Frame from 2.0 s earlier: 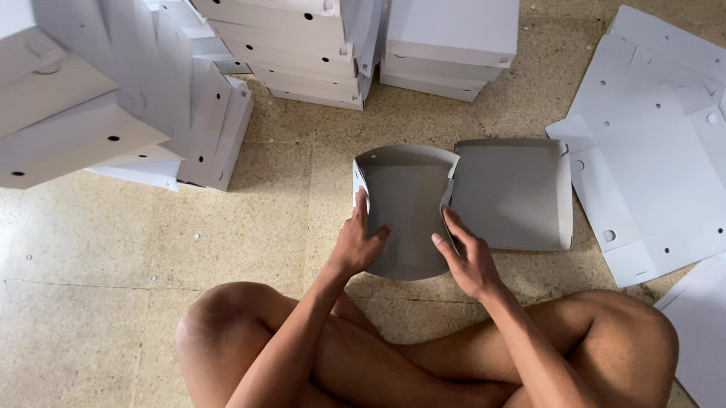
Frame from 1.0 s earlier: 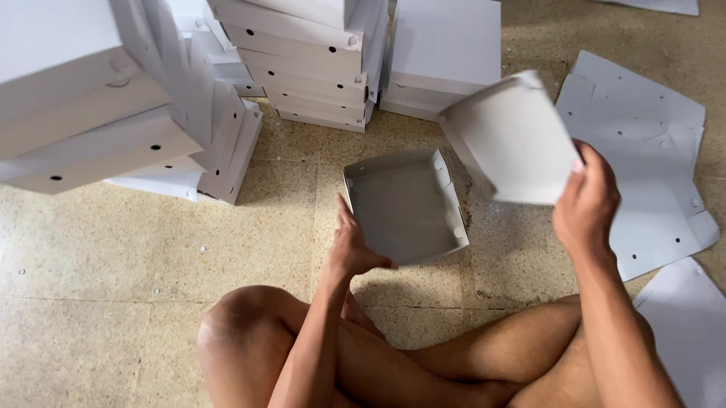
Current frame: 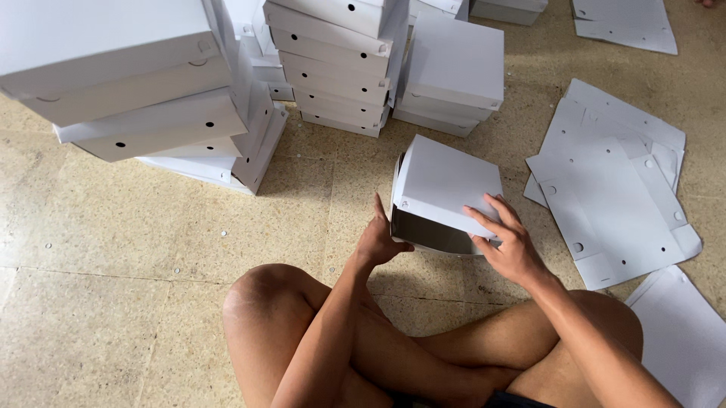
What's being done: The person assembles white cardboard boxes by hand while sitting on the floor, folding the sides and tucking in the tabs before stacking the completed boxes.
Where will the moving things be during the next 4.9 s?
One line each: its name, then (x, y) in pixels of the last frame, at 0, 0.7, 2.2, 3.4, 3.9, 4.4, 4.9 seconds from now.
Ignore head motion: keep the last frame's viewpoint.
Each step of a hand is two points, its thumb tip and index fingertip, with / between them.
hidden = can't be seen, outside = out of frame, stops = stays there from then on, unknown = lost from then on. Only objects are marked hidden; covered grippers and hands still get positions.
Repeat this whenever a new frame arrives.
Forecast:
white cardboard box base with grey interior: (437, 227) (461, 177) stops
shallow white cardboard box lid: (449, 187) (493, 165) (442, 243) (440, 244) (435, 244) (435, 243) (442, 241)
left hand: (412, 251)/(377, 196) (420, 240)/(418, 175) (494, 216)/(491, 217) (495, 231)/(501, 222) (495, 229)/(495, 227) (497, 228)/(496, 225) (498, 223)/(504, 223)
right hand: (472, 235)/(465, 209) (524, 201)/(525, 184) (495, 233)/(487, 232) (496, 227)/(492, 228) (493, 232)/(493, 231) (495, 232)/(495, 230) (503, 227)/(500, 225)

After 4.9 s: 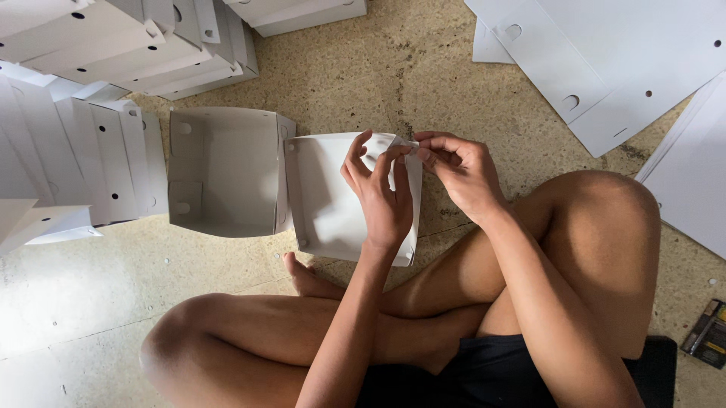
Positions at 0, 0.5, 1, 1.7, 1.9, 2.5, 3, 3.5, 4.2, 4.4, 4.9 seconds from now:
shallow white cardboard box lid: (352, 198) (352, 199) (348, 201) (347, 204) (350, 200) (342, 199) (346, 199) (344, 198) (341, 201) stops

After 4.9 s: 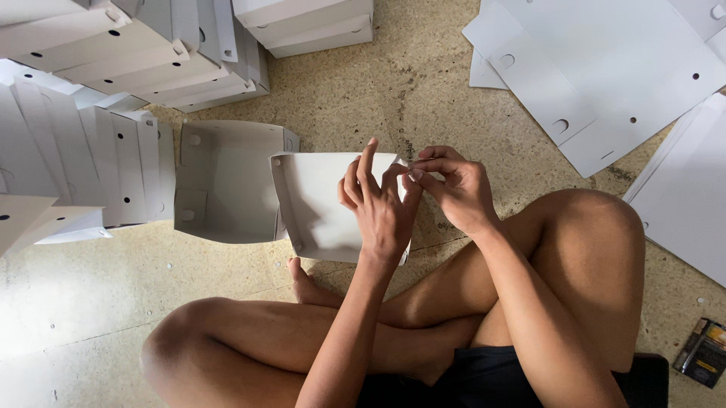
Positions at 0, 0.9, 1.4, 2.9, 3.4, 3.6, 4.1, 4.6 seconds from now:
shallow white cardboard box lid: (341, 206) (341, 208) (345, 208) (353, 209) (357, 211) (362, 210) (354, 207) (354, 207)
left hand: (403, 177)/(401, 175) (410, 174)/(408, 174) (405, 177)/(403, 173) (409, 176)/(407, 174) (411, 177)/(411, 173) (409, 177)/(395, 158) (410, 172)/(410, 167) (409, 175)/(408, 170)

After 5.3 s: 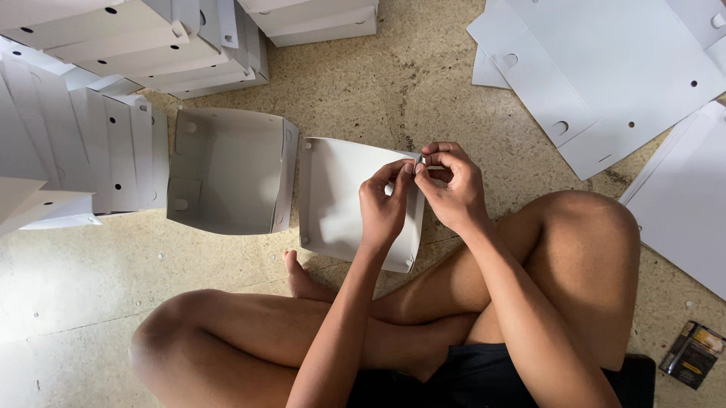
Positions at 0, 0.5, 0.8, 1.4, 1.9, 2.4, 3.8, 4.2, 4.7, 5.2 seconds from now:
left hand: (409, 165)/(415, 162) (406, 161)/(407, 158) (412, 165)/(408, 160) (414, 161)/(412, 157) (408, 161)/(409, 160) (411, 161)/(414, 163) (411, 151)/(417, 148) (420, 153)/(421, 150) (417, 157)/(418, 153) (406, 155)/(412, 150)
right hand: (419, 167)/(421, 168) (415, 165)/(411, 162) (418, 163)/(413, 162) (420, 165)/(420, 161) (418, 163)/(419, 162) (423, 162)/(423, 164) (423, 157)/(426, 155) (426, 153)/(427, 151) (430, 158)/(428, 156) (423, 158)/(424, 155)

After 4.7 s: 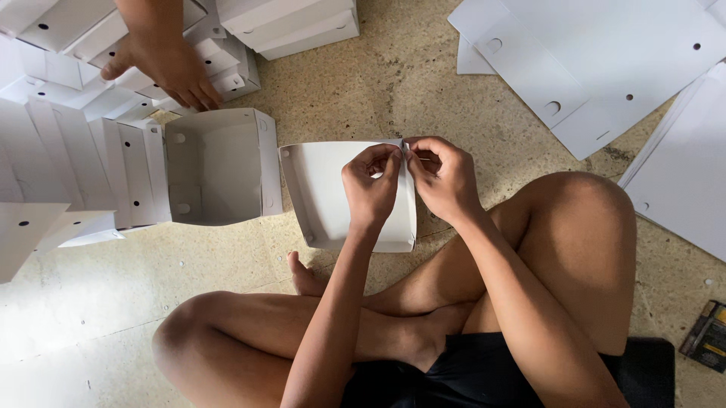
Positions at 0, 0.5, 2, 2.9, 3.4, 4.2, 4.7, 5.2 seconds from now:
shallow white cardboard box lid: (348, 195) (352, 196) (362, 209) (356, 210) (363, 206) (370, 210) (363, 208) (356, 217)
left hand: (398, 153)/(399, 149) (387, 152)/(392, 147) (391, 153)/(392, 151) (373, 154)/(393, 153) (309, 198)/(282, 179) (314, 185)/(306, 176) (311, 183)/(297, 176) (302, 184)/(279, 171)
right hand: (409, 153)/(407, 151) (400, 154)/(402, 150) (404, 153)/(400, 150) (395, 160)/(401, 151) (420, 147)/(422, 139) outside unknown

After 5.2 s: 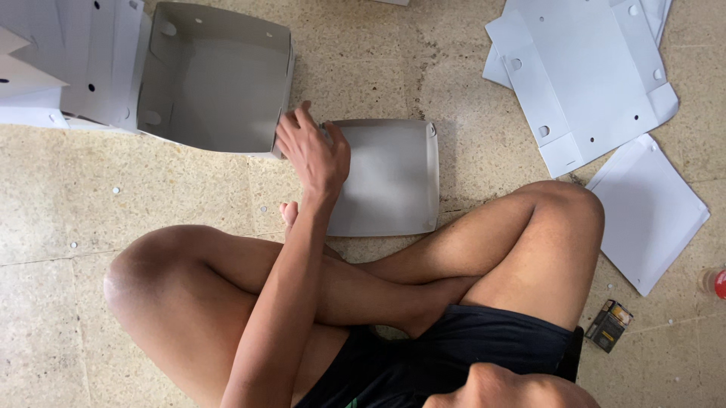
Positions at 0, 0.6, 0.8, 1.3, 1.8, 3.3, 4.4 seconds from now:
white cardboard box base with grey interior: (216, 79) (216, 79) (216, 79) (302, 114) (403, 141) (394, 139) (392, 129)
shallow white cardboard box lid: (380, 178) (384, 176) (382, 176) (496, 100) (434, 76) (405, 85) (396, 94)
left hand: (329, 130)/(309, 108) (316, 137)/(285, 115) (315, 136)/(285, 115) (361, 164)/(350, 136) (386, 207)/(333, 145) (359, 166)/(311, 105) (349, 157)/(324, 119)

